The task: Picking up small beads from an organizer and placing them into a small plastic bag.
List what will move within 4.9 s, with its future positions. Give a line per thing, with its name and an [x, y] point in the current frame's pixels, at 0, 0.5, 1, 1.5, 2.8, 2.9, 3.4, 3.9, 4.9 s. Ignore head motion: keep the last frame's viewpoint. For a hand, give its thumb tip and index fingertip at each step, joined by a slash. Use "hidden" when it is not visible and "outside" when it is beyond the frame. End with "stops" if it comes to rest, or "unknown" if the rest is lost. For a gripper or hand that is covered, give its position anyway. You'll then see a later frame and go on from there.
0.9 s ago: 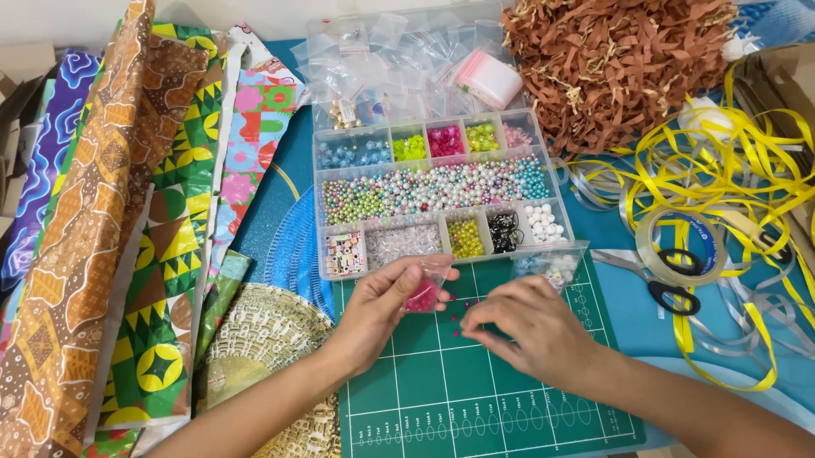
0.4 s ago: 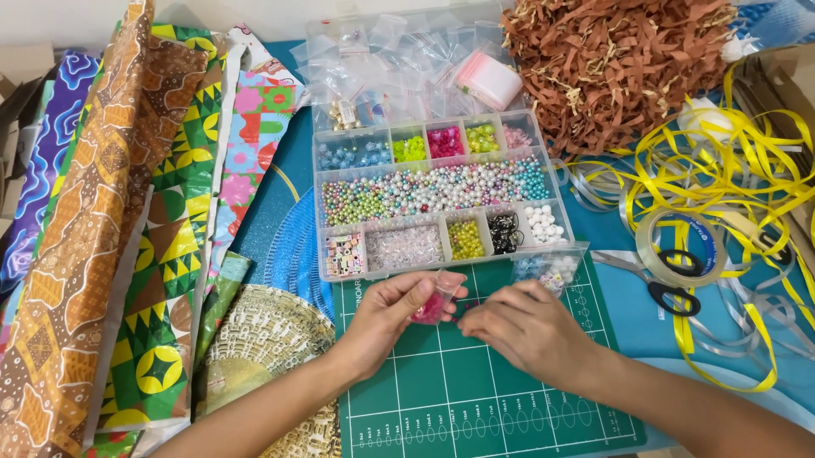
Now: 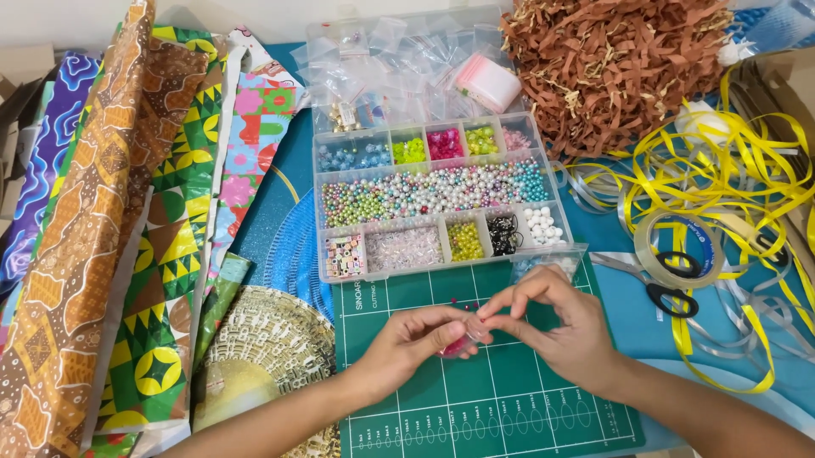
small clear plastic bag of pink beads: [460, 338] [423, 301] [432, 302] [455, 331] [432, 305] [435, 306] [456, 331] [442, 309] [457, 327]
left hand: [463, 329]/[486, 332] [420, 286]/[443, 264] [427, 286]/[453, 273] [454, 319]/[480, 316] [428, 289]/[454, 284] [431, 290]/[454, 286] [455, 322]/[475, 320] [435, 292]/[461, 286] [458, 325]/[474, 313]
right hand: [494, 324]/[512, 315] [482, 311]/[484, 307] [460, 322]/[459, 319] [499, 308]/[523, 306] [468, 309]/[457, 305] [461, 312]/[457, 306] [482, 322]/[493, 306] [509, 303]/[505, 279] [488, 329]/[501, 303]

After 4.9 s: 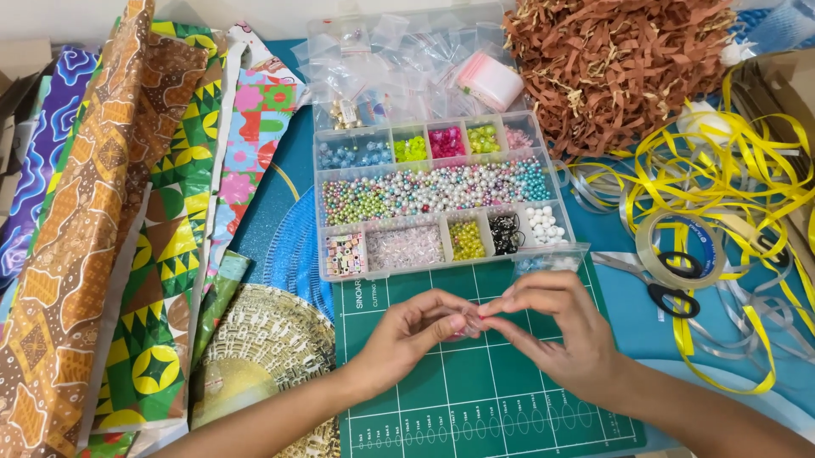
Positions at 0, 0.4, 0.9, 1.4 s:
small clear plastic bag of pink beads: [458, 327] [455, 325] [444, 313] [452, 322]
left hand: [459, 325]/[475, 313] [456, 315]/[477, 311] [441, 298]/[466, 292] [454, 310]/[475, 308]
right hand: [490, 328]/[503, 302] [503, 321]/[507, 313] [489, 331]/[488, 307] [496, 304]/[507, 286]

